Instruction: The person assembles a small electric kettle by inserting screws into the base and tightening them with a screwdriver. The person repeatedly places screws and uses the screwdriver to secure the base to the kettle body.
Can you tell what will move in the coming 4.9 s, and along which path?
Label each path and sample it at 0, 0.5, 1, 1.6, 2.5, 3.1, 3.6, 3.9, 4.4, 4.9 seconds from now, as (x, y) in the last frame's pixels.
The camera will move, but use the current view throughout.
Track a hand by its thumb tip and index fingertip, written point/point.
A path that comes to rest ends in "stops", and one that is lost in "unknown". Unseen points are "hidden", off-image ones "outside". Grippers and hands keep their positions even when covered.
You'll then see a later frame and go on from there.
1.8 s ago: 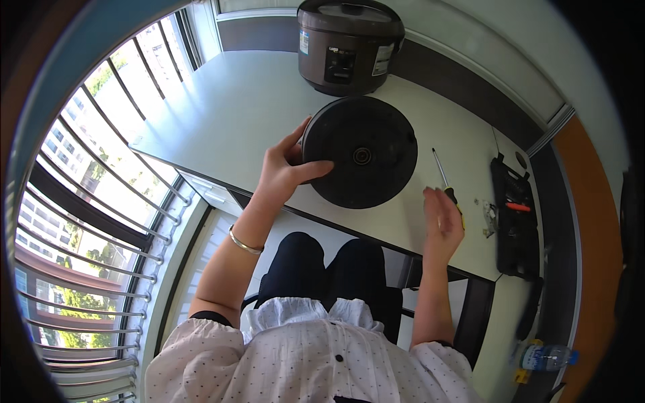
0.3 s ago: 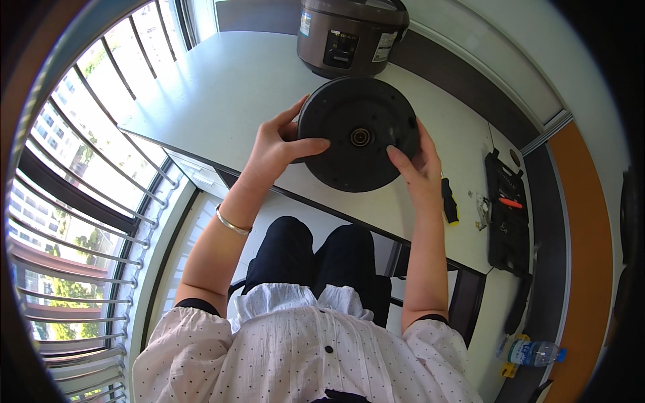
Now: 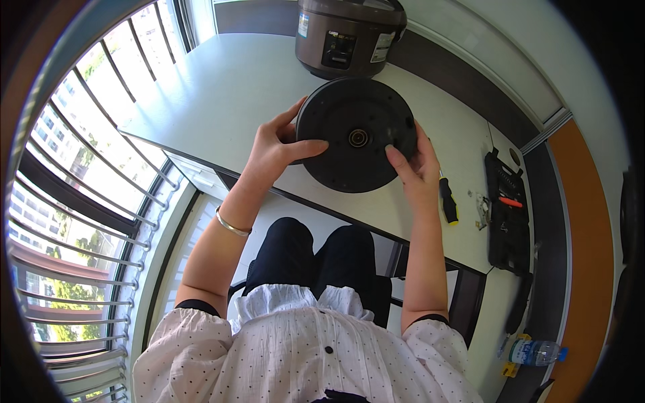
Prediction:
steel electric kettle with black base: (357, 134) (356, 134) (355, 136) (358, 136) (353, 138) (347, 138) (341, 138) (338, 136) (350, 140) (357, 141)
small silver screw: hidden hidden hidden hidden hidden hidden hidden hidden (416, 182) (377, 129)
left hand: (322, 146)/(309, 103) (322, 147)/(308, 103) (320, 148)/(308, 103) (323, 146)/(309, 103) (316, 149)/(309, 109) (314, 151)/(307, 117) (310, 148)/(302, 122) (309, 148)/(302, 124) (317, 155)/(307, 109) (324, 154)/(309, 107)
right hand: (386, 148)/(406, 116) (386, 148)/(405, 118) (386, 148)/(405, 119) (388, 149)/(408, 120) (481, 185)/(481, 182) (469, 195)/(468, 194) (470, 186)/(473, 185) (448, 183)/(452, 181) (415, 194)/(418, 182) (380, 135)/(386, 129)

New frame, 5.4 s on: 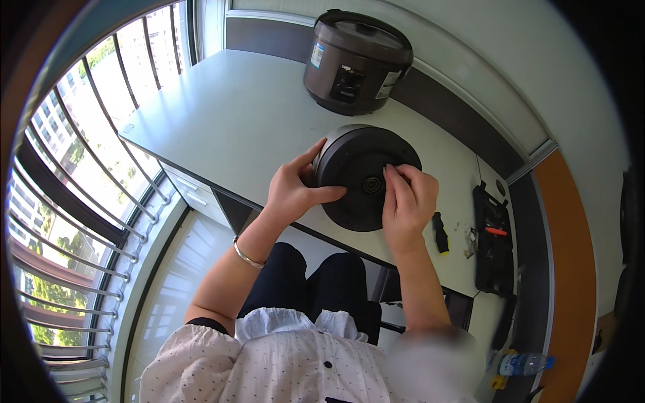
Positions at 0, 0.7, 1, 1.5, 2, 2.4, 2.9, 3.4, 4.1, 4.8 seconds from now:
right hand: (387, 176)/(390, 167) (391, 176)/(394, 169) (391, 176)/(394, 169) (390, 181)/(389, 167) (391, 173)/(396, 169) (389, 176)/(394, 169) (387, 179)/(390, 170) (385, 188)/(390, 170) (390, 187)/(393, 166) (391, 193)/(389, 173)

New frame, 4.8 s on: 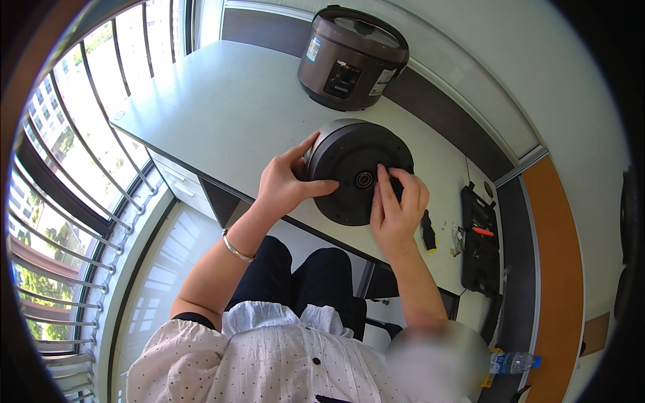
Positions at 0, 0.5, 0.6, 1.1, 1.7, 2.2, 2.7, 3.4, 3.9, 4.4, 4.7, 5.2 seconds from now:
black and yellow screwdriver: (425, 214) (425, 214) (425, 214) (431, 215) (450, 207) (485, 224) (449, 267) (433, 249) (432, 249) (418, 253) (437, 244) (443, 238)
right hand: (381, 188)/(380, 167) (396, 192)/(401, 175) (416, 194)/(420, 177) (429, 230)/(418, 221) (436, 213)/(438, 200) (471, 224)/(483, 216) (417, 282)/(442, 277) (399, 267)/(423, 258) (398, 267)/(422, 259) (387, 265)/(407, 263) (396, 259)/(425, 250) (405, 255)/(431, 234)

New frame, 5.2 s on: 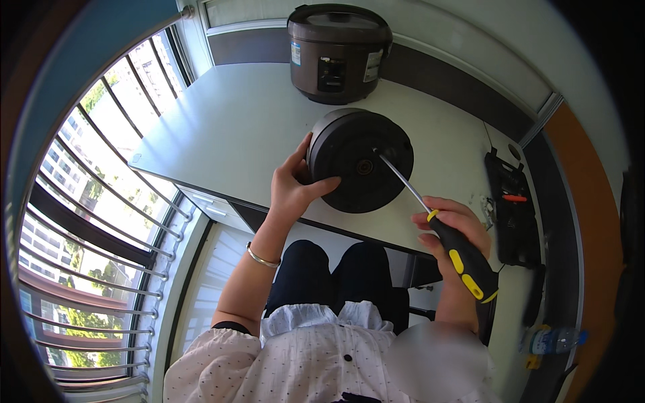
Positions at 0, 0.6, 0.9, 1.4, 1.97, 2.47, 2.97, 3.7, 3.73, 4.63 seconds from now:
black and yellow screwdriver: (432, 216) (434, 214) (447, 204) (445, 202) (442, 202) (448, 197) (450, 189) (440, 200) stops
right hand: (416, 238)/(438, 212) (426, 225)/(435, 211) (435, 210)/(449, 194) (430, 204)/(443, 191) (423, 200)/(436, 192) (428, 181)/(439, 179) (422, 176)/(441, 180) (419, 188)/(426, 180) (417, 188)/(426, 182) (428, 195)/(429, 187)

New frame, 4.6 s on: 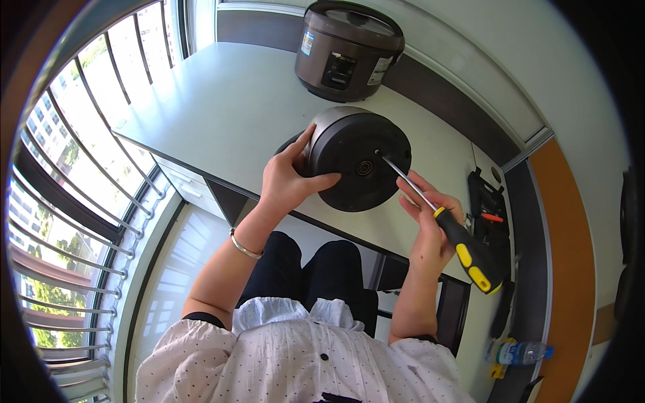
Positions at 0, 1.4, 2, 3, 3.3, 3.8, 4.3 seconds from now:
steel electric kettle with black base: (360, 159) (357, 162) (357, 162) (348, 161) stops
black and yellow screwdriver: (438, 212) (468, 238) (461, 235) (490, 237) (494, 221) (435, 195) (430, 193)
right hand: (426, 202)/(427, 195) (426, 232)/(429, 222) (400, 232)/(407, 228) (431, 209)/(421, 206) (434, 198)/(443, 196) (414, 193)/(410, 185) (449, 202)/(451, 200)

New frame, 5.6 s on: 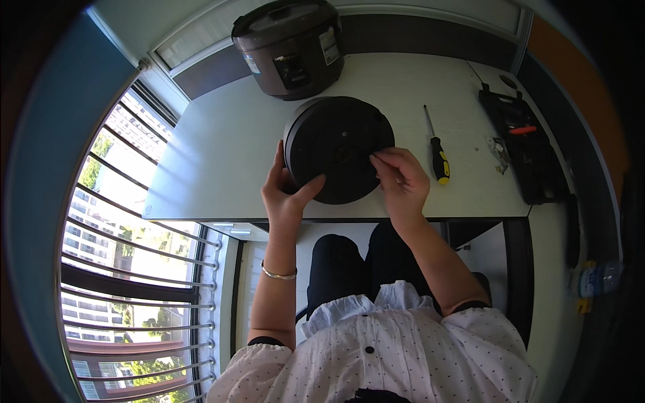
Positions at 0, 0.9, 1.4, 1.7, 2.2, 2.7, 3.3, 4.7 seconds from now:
black and yellow screwdriver: (434, 141) (434, 141) (434, 141) (434, 141) (434, 141) (434, 141) (437, 143) (429, 213)
right hand: (371, 160)/(375, 156) (366, 170)/(366, 159) (370, 162)/(370, 157) (369, 161)/(372, 158) (368, 162)/(367, 154) (409, 144)/(401, 132) (455, 180)/(440, 162) (464, 281)/(491, 237)

